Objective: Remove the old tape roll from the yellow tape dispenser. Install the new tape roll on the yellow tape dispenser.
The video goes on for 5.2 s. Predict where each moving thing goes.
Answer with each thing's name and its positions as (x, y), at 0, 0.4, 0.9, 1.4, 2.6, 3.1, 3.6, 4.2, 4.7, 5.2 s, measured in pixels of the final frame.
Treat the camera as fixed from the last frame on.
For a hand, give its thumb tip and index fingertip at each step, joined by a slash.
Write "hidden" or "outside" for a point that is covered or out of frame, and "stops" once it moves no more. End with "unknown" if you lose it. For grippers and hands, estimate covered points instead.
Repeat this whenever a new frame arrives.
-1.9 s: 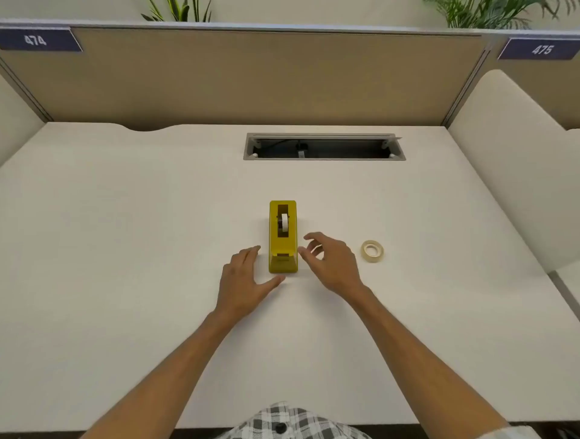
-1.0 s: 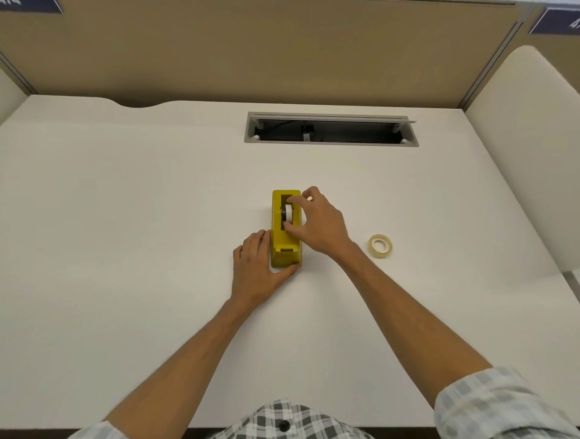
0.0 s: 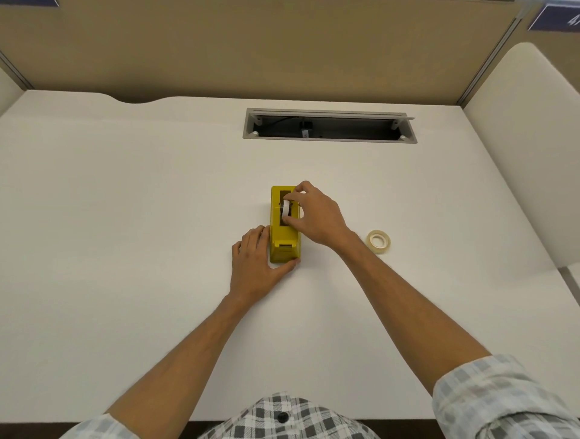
thin white tape roll: (285, 208) (285, 207) (285, 205) (287, 202) (292, 233) (299, 247) (315, 244) (347, 246) (342, 248) (342, 249)
black dispenser spindle: (282, 208) (282, 207) (282, 205) (281, 202) (286, 234) (291, 246) (285, 242) (280, 239) (281, 243) (281, 244)
left hand: (297, 258)/(269, 229) (297, 258)/(269, 229) (297, 258)/(269, 229) (296, 257)/(269, 228) (278, 235)/(281, 225) (288, 250)/(292, 234) (277, 245)/(279, 229) stops
right hand: (283, 217)/(286, 196) (283, 213)/(286, 194) (284, 211)/(285, 192) (285, 208)/(287, 190) (288, 245)/(288, 221) (296, 262)/(296, 231) (315, 256)/(315, 229) (339, 255)/(353, 240) (333, 255)/(347, 242) (354, 245)/(366, 233)

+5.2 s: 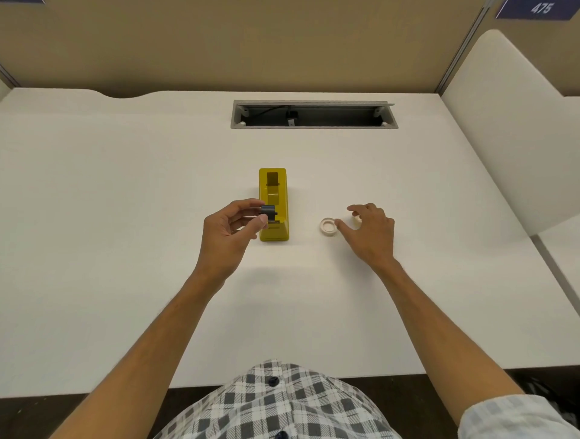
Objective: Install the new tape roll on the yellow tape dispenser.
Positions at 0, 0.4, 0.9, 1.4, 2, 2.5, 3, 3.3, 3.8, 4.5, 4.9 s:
black dispenser spindle: (267, 213) (268, 211) (269, 211) (269, 212) (267, 213) (278, 213) (290, 212) (295, 214) (291, 216) (288, 211) (283, 210)
cream translucent tape roll: (360, 216) (362, 218) (362, 218) (359, 216) (349, 208) (334, 208) (307, 216) (305, 215) (298, 217) (294, 211) (289, 212)
left hand: (261, 216)/(263, 203) (261, 214)/(263, 202) (263, 215)/(264, 203) (263, 216)/(264, 204) (262, 217)/(264, 204) (273, 219)/(274, 203) (285, 218)/(283, 203) (288, 222)/(288, 204) (287, 227)/(288, 205) (285, 219)/(285, 201) (282, 219)/(282, 202)
right hand: (340, 220)/(350, 209) (356, 226)/(365, 213) (358, 227)/(361, 207) (350, 218)/(358, 205) (344, 210)/(352, 201) (340, 209)/(335, 201) (315, 215)/(309, 204) (312, 216)/(305, 201) (305, 219)/(301, 206) (302, 209)/(295, 207) (297, 209)/(291, 203)

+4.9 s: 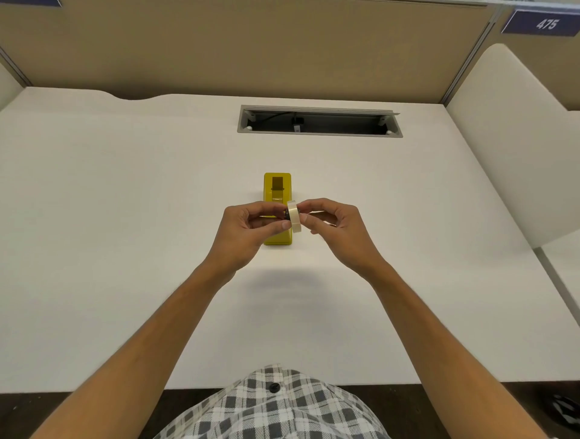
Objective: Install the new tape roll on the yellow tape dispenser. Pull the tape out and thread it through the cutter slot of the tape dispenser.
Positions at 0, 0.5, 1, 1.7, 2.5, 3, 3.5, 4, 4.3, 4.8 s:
black dispenser spindle: (287, 215) (279, 190) (275, 184) (273, 187) (274, 192) hidden hidden hidden hidden hidden
cream translucent tape roll: (294, 217) (284, 192) (280, 187) (278, 189) (279, 192) stops
left hand: (287, 224)/(287, 207) (276, 194)/(278, 184) (275, 188)/(277, 178) (274, 188)/(273, 177) (268, 193)/(273, 183) (275, 190)/(277, 180) (278, 191)/(277, 180) (280, 197)/(276, 179) (279, 193)/(279, 181) (280, 200)/(276, 180)
right hand: (301, 215)/(296, 209) (290, 191)/(287, 185) (282, 190)/(283, 182) (281, 191)/(282, 185) (285, 185)/(284, 178) (280, 191)/(280, 187) (281, 186)/(279, 187) (276, 181)/(275, 185) (278, 180)/(281, 185) (277, 179)/(281, 183)

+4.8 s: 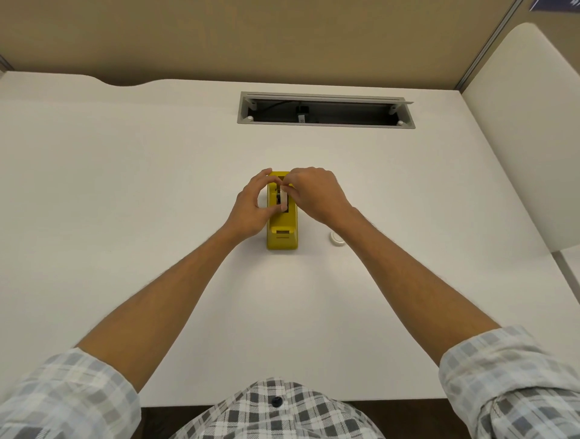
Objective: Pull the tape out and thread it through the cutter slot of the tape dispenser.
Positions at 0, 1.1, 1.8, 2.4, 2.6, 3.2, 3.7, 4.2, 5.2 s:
left hand: (285, 203)/(281, 181) (285, 195)/(282, 182) (288, 201)/(283, 180) (286, 198)/(283, 180) (284, 197)/(283, 179) (284, 192)/(282, 179) (284, 191)/(285, 180) (285, 190)/(284, 181) (286, 195)/(285, 180)

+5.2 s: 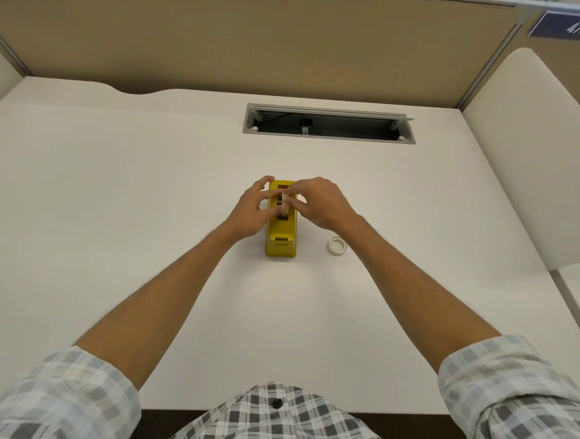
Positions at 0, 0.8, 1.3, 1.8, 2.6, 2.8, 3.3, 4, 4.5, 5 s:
left hand: (286, 203)/(286, 189) (288, 208)/(287, 191) (287, 213)/(286, 191) (286, 212)/(286, 192) (289, 206)/(286, 191) (288, 206)/(287, 192) (287, 216)/(285, 190) (286, 212)/(283, 193) (289, 206)/(281, 187) (286, 205)/(283, 191)
right hand: (286, 195)/(284, 193) (284, 192)/(289, 198) (281, 207)/(284, 198) (280, 201)/(286, 200) (287, 196)/(286, 201) (289, 195)/(286, 198) (288, 195)/(287, 189) (285, 195)/(286, 195) (284, 189)/(285, 190) (283, 188)/(283, 189)

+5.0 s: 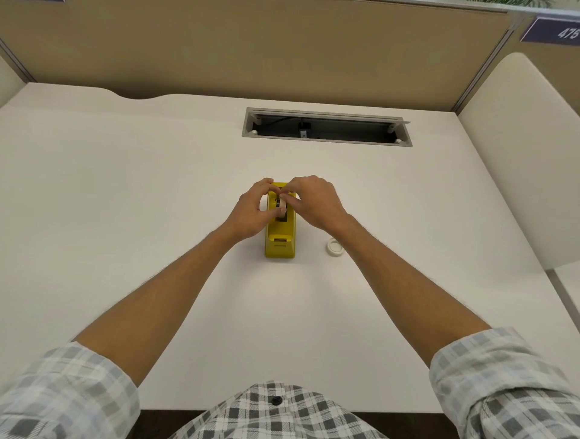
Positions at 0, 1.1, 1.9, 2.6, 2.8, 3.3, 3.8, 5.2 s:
right hand: (282, 190)/(282, 191) (282, 188)/(284, 189) (279, 194)/(282, 197) (279, 199)/(283, 197) (278, 202)/(283, 200) (279, 199)/(282, 196) (280, 200)/(285, 201) (285, 193)/(288, 197)

